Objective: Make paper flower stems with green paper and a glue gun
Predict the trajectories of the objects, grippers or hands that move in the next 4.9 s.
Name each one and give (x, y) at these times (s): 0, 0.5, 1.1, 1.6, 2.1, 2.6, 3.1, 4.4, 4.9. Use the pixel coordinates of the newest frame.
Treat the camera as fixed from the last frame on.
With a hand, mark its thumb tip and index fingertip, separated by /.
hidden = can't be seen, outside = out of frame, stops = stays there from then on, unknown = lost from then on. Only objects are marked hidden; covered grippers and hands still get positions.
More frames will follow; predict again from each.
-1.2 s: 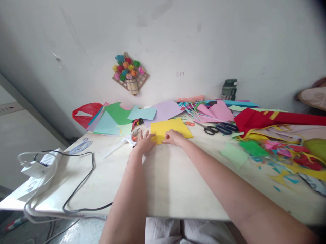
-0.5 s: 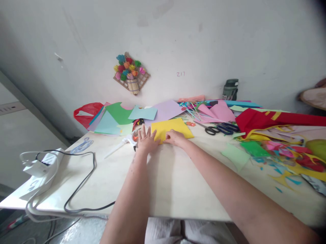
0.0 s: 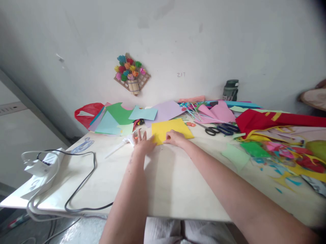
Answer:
left hand: (156, 143)/(153, 136) (154, 138)/(154, 133) (161, 138)/(162, 137) (163, 138)/(163, 137) (163, 139)/(163, 138) (163, 141)/(164, 138) (165, 141)/(166, 140) (173, 140)/(172, 140) (173, 139)/(172, 140)
right hand: (164, 142)/(167, 140) (164, 142)/(167, 140) (164, 142)/(167, 140) (168, 140)/(168, 136) (167, 141)/(170, 130) (173, 133)/(173, 129) (185, 139)/(183, 138) (183, 137)/(180, 139) (183, 137)/(180, 139)

